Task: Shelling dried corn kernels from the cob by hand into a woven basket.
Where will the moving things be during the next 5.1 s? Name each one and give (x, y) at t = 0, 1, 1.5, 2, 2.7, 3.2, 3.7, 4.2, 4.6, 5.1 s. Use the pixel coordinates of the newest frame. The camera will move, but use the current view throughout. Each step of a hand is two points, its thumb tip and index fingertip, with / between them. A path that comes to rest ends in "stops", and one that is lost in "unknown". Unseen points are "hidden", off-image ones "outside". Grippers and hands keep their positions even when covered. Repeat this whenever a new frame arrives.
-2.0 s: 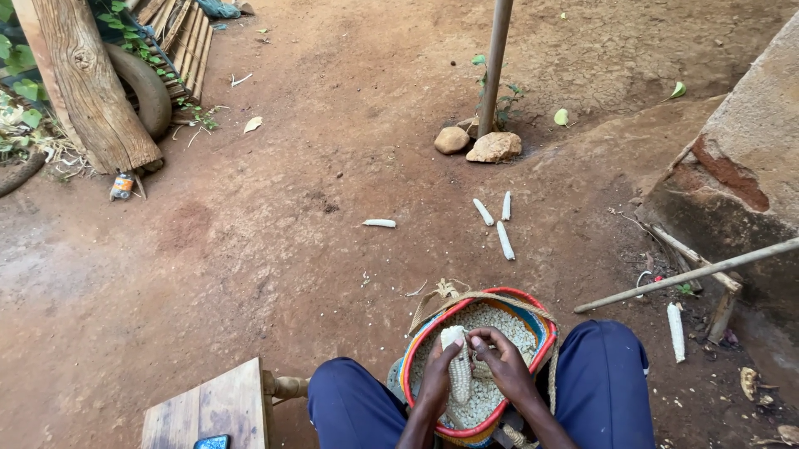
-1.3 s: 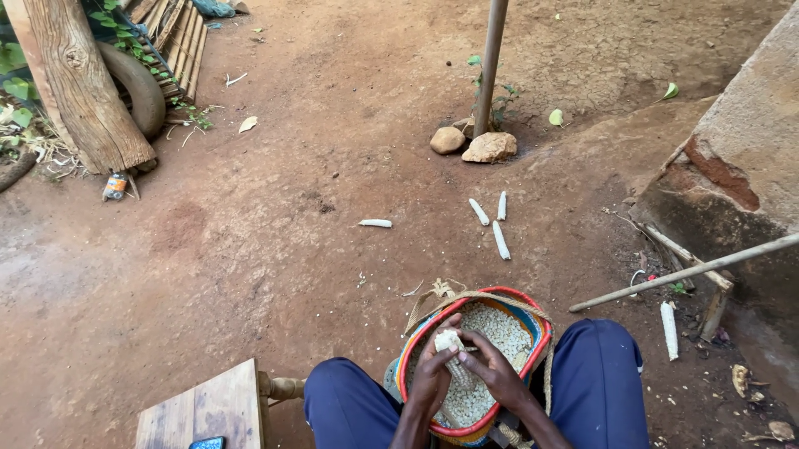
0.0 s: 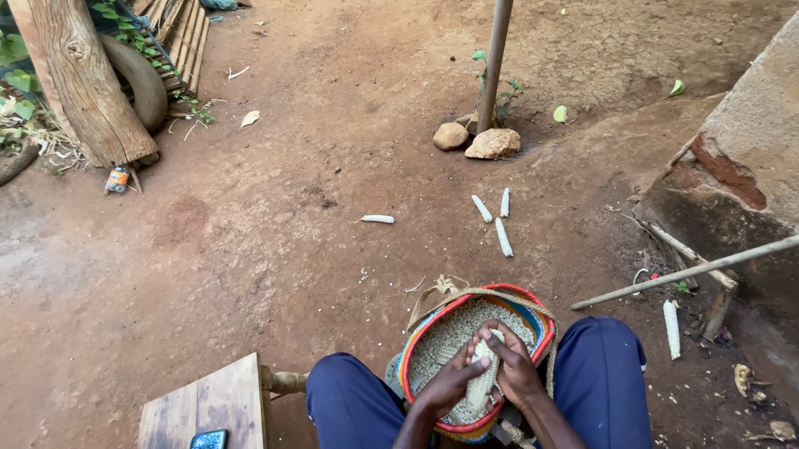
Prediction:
white dried corn cob with kernels: (484, 368) (476, 360) (469, 364) (460, 353) (461, 367) (483, 361) (482, 365) (482, 370) (485, 369) (472, 351)
left hand: (491, 362)/(486, 334) (491, 366)/(486, 344) (473, 349)/(466, 338) (454, 335)/(459, 321) (437, 331)/(466, 325) (468, 341)/(476, 323) (468, 343)/(475, 325) (465, 343)/(473, 330) (465, 341)/(475, 330) (482, 353)/(474, 335)
right hand: (483, 334)/(481, 333) (477, 337)/(474, 333) (485, 329)/(479, 319) (473, 337)/(468, 334) (466, 354)/(455, 336) (468, 347)/(466, 338) (473, 345)/(470, 339) (477, 344)/(466, 332) (477, 341)/(472, 342) (480, 334)/(468, 328)

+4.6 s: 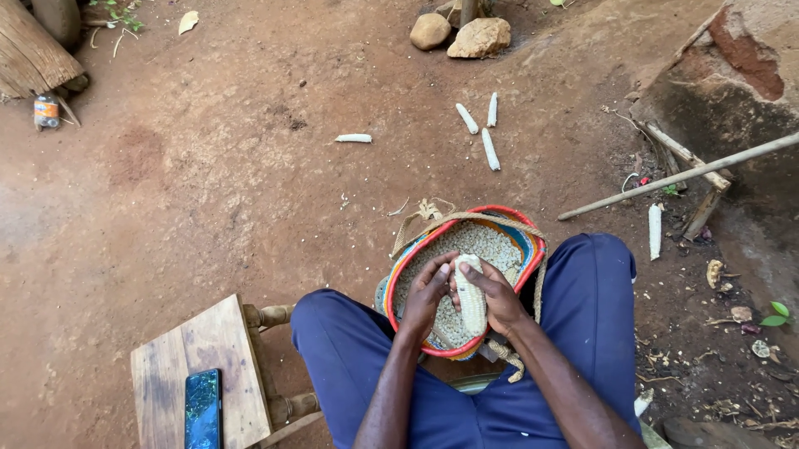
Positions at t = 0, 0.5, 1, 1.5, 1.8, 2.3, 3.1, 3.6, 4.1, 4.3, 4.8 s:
white dried corn cob with kernels: (471, 294) (456, 279) (447, 279) (450, 269) (454, 285) (451, 288) (454, 275) (450, 280) (446, 275) (448, 281) (450, 282)
left hand: (449, 269)/(460, 257) (468, 281)/(459, 262) (438, 255)/(454, 265) (432, 258)/(433, 244) (446, 261)/(460, 251) (434, 254)/(456, 255) (454, 268)/(459, 246) (448, 264)/(457, 248) (441, 263)/(449, 245) (447, 260)/(437, 249) (445, 263)/(444, 249)
right hand: (462, 268)/(457, 268) (465, 262)/(452, 256) (452, 262)/(448, 246) (443, 274)/(445, 250) (448, 271)/(437, 254) (447, 273)/(441, 252) (464, 261)/(458, 235) (470, 253)/(459, 242) (463, 257)/(454, 250) (462, 257)/(457, 259) (463, 257)/(460, 257)

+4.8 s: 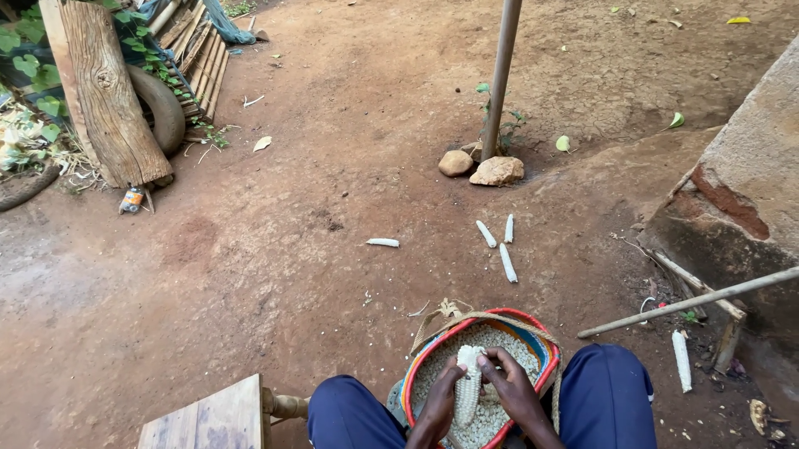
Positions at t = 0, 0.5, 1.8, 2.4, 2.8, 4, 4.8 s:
white dried corn cob with kernels: (467, 384) (473, 394) (461, 367) (458, 366) (453, 364) (457, 366) (450, 364)
left hand: (463, 364)/(462, 352) (470, 363)/(472, 354) (460, 361)/(447, 339) (464, 364)/(445, 339) (459, 360)/(440, 339) stops
right hand: (480, 359)/(477, 360) (479, 362)/(470, 342) (487, 374)/(471, 366) (485, 374)/(471, 360) (474, 374)/(466, 357) (477, 374)/(467, 362) (470, 375)/(464, 359)

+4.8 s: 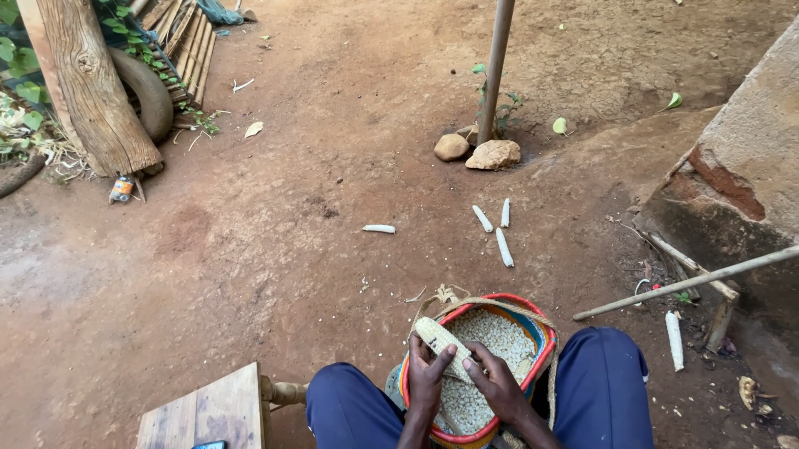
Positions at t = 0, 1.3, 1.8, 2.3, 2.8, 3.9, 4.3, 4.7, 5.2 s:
left hand: (453, 347)/(435, 327) (463, 352)/(458, 327) (458, 356)/(453, 326) (453, 359)/(448, 323) (457, 347)/(469, 335) (466, 354)/(466, 327) (464, 353)/(453, 324) stops
right hand: (467, 361)/(460, 345) (474, 350)/(467, 341) (474, 349)/(469, 345) (466, 353)/(463, 348) (457, 371)/(451, 339) stops

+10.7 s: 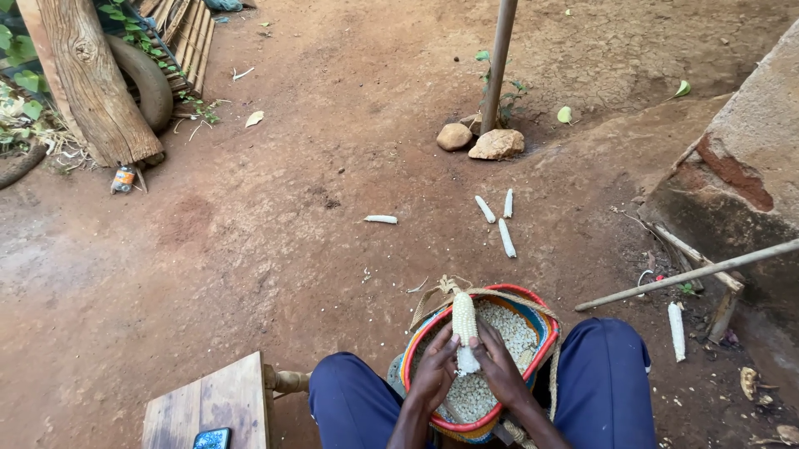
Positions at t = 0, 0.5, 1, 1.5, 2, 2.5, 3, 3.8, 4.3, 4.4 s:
left hand: (460, 339)/(465, 318) (476, 355)/(452, 319) (471, 356)/(461, 320) (476, 351)/(467, 327) (465, 350)/(462, 319) (466, 359)/(457, 321) (475, 351)/(463, 320) (465, 341)/(447, 312) (475, 350)/(459, 314) (478, 350)/(460, 316)
right hand: (474, 340)/(473, 312) (477, 337)/(470, 322) (478, 336)/(473, 324) (478, 336)/(472, 325) (477, 337)/(470, 326) (477, 336)/(471, 327) (479, 336)/(472, 326) (475, 337)/(468, 329) (457, 370)/(455, 340) (461, 367)/(459, 334)

